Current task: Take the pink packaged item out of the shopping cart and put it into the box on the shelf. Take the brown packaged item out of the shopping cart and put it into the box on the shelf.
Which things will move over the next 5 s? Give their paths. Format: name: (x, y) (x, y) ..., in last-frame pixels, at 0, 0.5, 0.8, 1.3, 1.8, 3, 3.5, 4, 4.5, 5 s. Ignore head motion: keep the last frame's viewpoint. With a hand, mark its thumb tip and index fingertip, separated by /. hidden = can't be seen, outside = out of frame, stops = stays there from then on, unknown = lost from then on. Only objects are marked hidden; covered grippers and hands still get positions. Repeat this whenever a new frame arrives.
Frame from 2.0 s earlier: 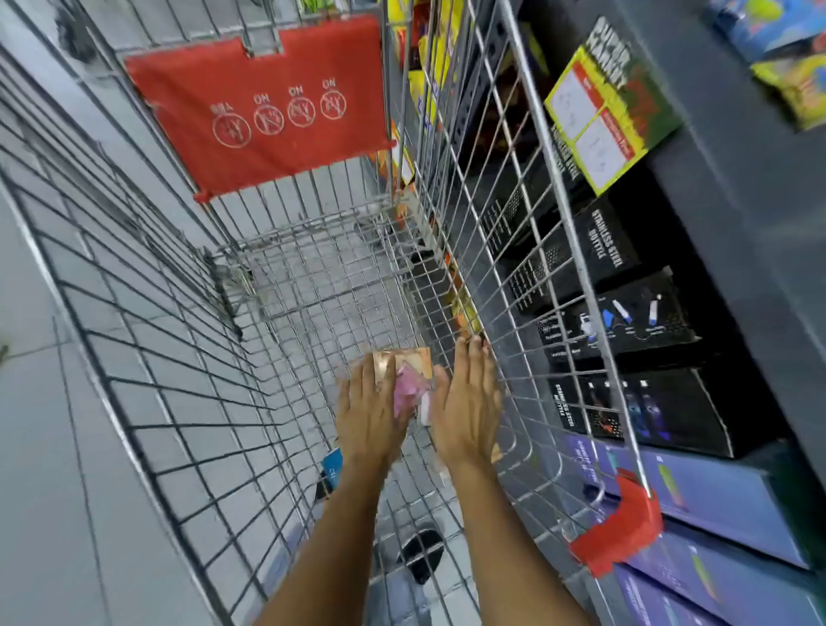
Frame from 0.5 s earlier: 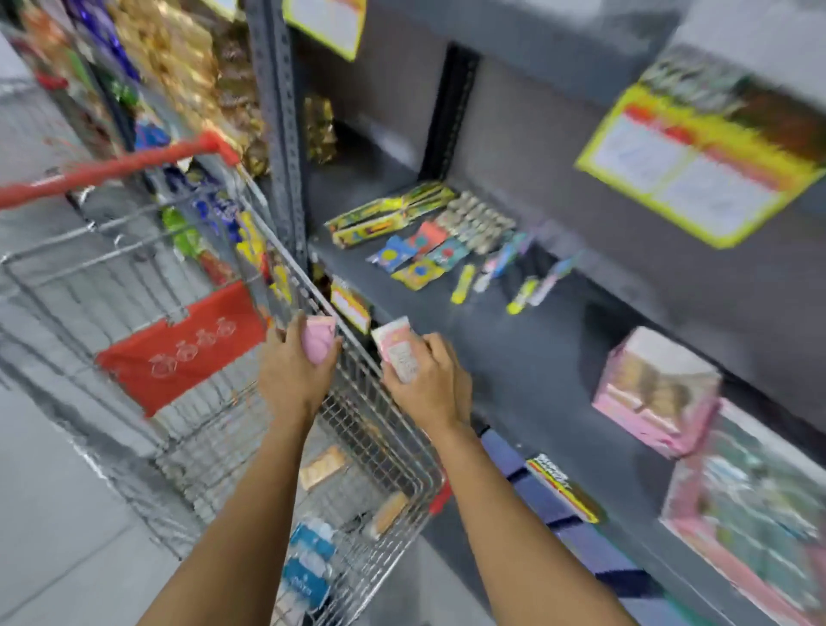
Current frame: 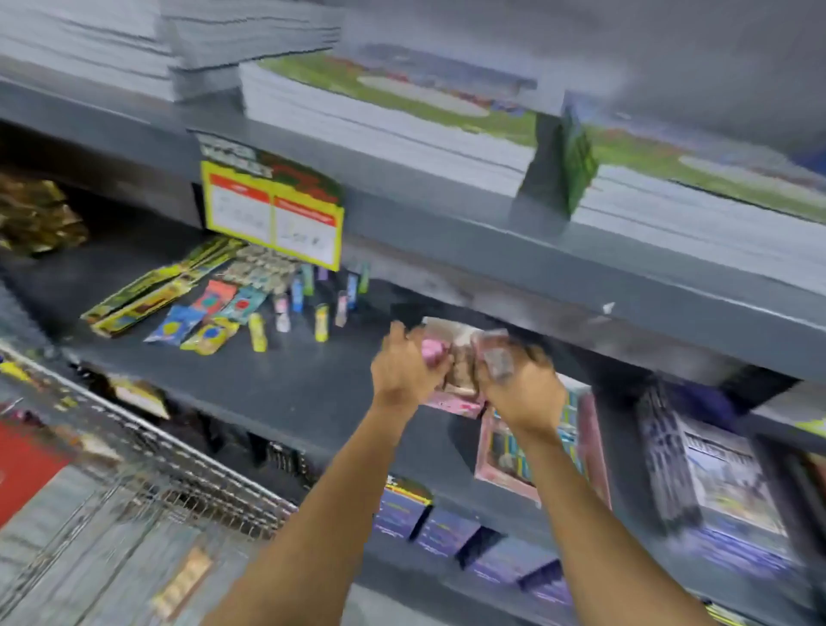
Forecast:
pink packaged item: (494, 355) (505, 363) (473, 359) stops
brown packaged item: (182, 581) (182, 581) (182, 581) (182, 581) (182, 581) (182, 581) (182, 581) (182, 581) (166, 563) (109, 512)
brown packaged item: (270, 580) (270, 580) (270, 580) (270, 580) (270, 580) (270, 580) (259, 578) (249, 575) (239, 561) (189, 488)
left hand: (450, 354)/(425, 331) (440, 345)/(428, 329) (387, 335)/(380, 323) (418, 393)/(418, 388) (428, 382)/(424, 364) (120, 432)/(93, 408) unknown
right hand: (477, 358)/(502, 346) (497, 359)/(506, 358) (497, 362)/(484, 362) (465, 360)/(478, 358) (443, 376)/(467, 355) (213, 417)/(232, 394) unknown

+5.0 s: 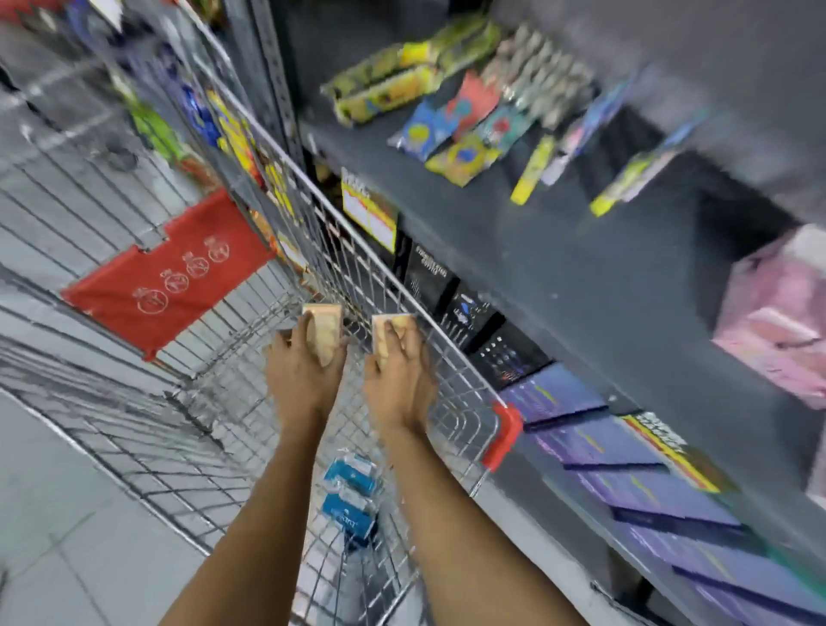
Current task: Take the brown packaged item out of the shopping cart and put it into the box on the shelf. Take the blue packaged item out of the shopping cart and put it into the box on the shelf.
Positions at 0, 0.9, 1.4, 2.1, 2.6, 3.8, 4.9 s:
brown packaged item: (323, 330) outside (822, 281) (822, 278) (803, 288) stops
brown packaged item: (391, 336) outside outside outside outside stops
blue packaged item: (348, 512) hidden hidden hidden hidden (353, 519) (322, 409)
blue packaged item: (351, 474) hidden hidden hidden hidden (347, 476) (391, 396)
left hand: (346, 340)/(305, 318) outside outside/(812, 265) outside/(823, 257) (814, 297)/(816, 243) (346, 492)/(312, 483) (341, 410)/(313, 395)
right hand: (366, 363)/(385, 329) outside outside outside outside (360, 461)/(357, 437) (380, 408)/(389, 391)

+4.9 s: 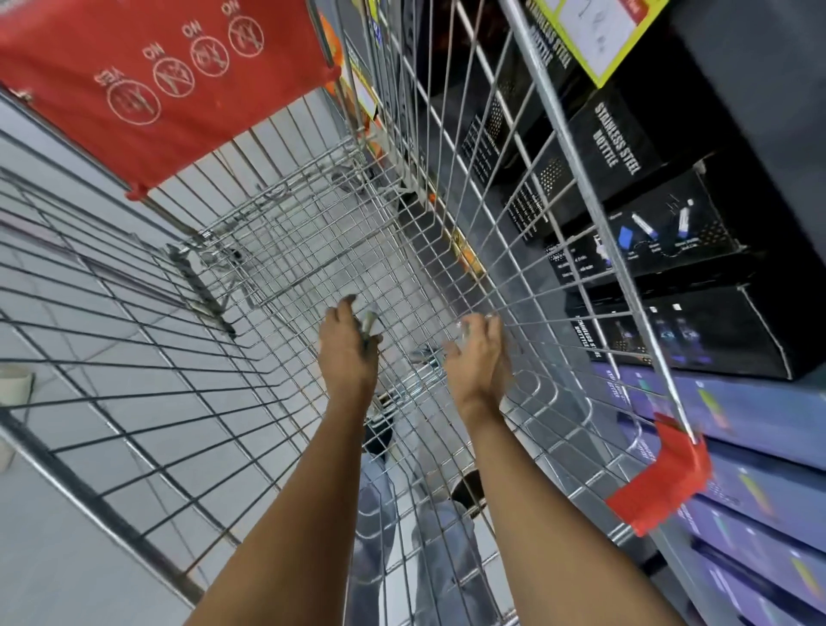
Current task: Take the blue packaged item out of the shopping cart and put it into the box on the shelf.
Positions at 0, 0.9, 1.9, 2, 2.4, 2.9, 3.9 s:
blue packaged item: (368, 325) (379, 330) (349, 292) (339, 263) outside hidden outside
blue packaged item: (462, 330) (449, 342) (444, 308) (443, 287) (736, 54) hidden outside
left hand: (392, 330)/(358, 300) (392, 340)/(361, 307) (381, 303)/(307, 270) (375, 273)/(286, 232) outside unknown
right hand: (443, 342)/(460, 322) (438, 356)/(458, 320) (423, 318)/(472, 273) (420, 295)/(478, 240) (679, 137)/outside unknown

